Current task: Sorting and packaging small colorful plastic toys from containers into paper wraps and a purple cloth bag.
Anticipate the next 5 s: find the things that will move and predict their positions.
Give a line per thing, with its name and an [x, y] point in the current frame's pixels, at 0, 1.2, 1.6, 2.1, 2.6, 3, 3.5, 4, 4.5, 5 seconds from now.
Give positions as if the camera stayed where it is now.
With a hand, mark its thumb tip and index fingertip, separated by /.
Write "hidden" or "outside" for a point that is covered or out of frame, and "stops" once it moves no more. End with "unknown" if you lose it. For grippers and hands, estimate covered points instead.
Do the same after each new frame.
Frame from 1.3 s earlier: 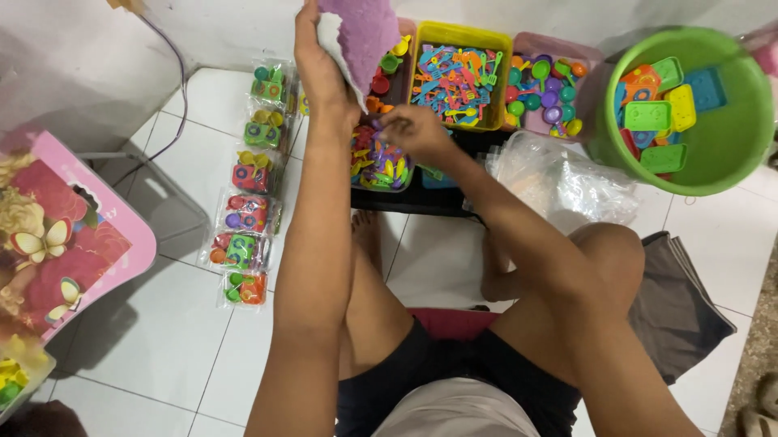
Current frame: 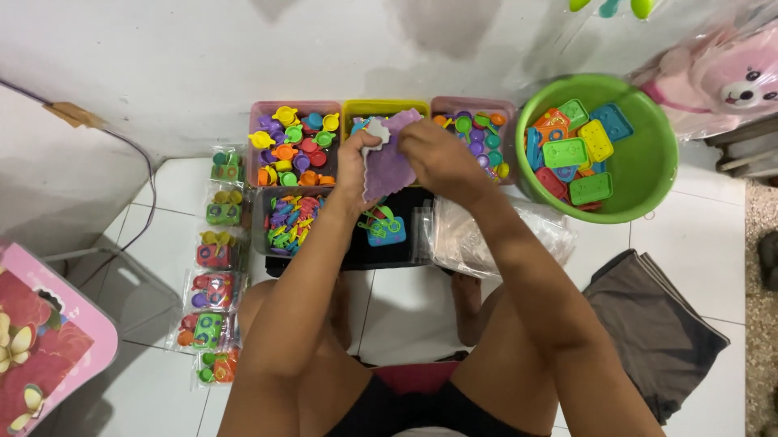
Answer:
left hand: [377, 141]/[385, 129] [371, 135]/[381, 125] [376, 142]/[383, 131] [375, 140]/[379, 131] [377, 142]/[383, 131] [375, 141]/[383, 133] [370, 143]/[387, 138] [369, 143]/[387, 136] [368, 142]/[389, 134] [365, 130]/[383, 129]
right hand: [408, 149]/[403, 154] [400, 146]/[399, 145] [400, 146]/[399, 155] [401, 151]/[399, 154] [402, 148]/[404, 154] [407, 145]/[411, 148] [406, 156]/[403, 154] [397, 163]/[388, 161] [408, 149]/[405, 149] [397, 153]/[396, 156]

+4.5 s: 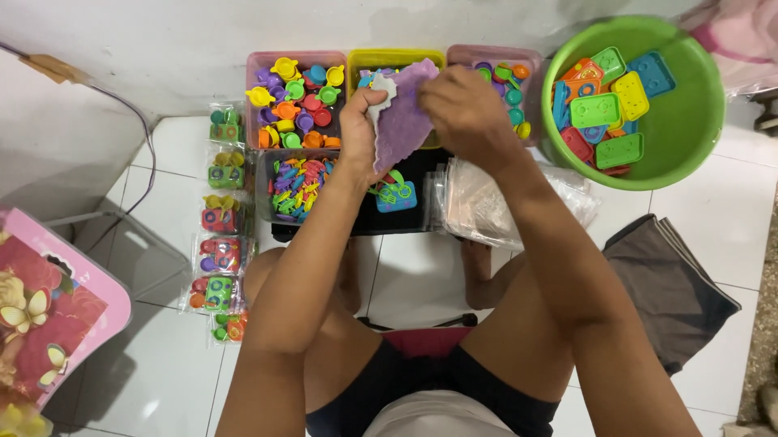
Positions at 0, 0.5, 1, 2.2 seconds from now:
left hand: [377, 95]/[401, 85] [374, 79]/[394, 79] [376, 82]/[396, 81] [355, 72]/[405, 89]
right hand: [425, 103]/[421, 103] [412, 108]/[410, 111] [392, 129]/[393, 128] [392, 131]/[385, 132]

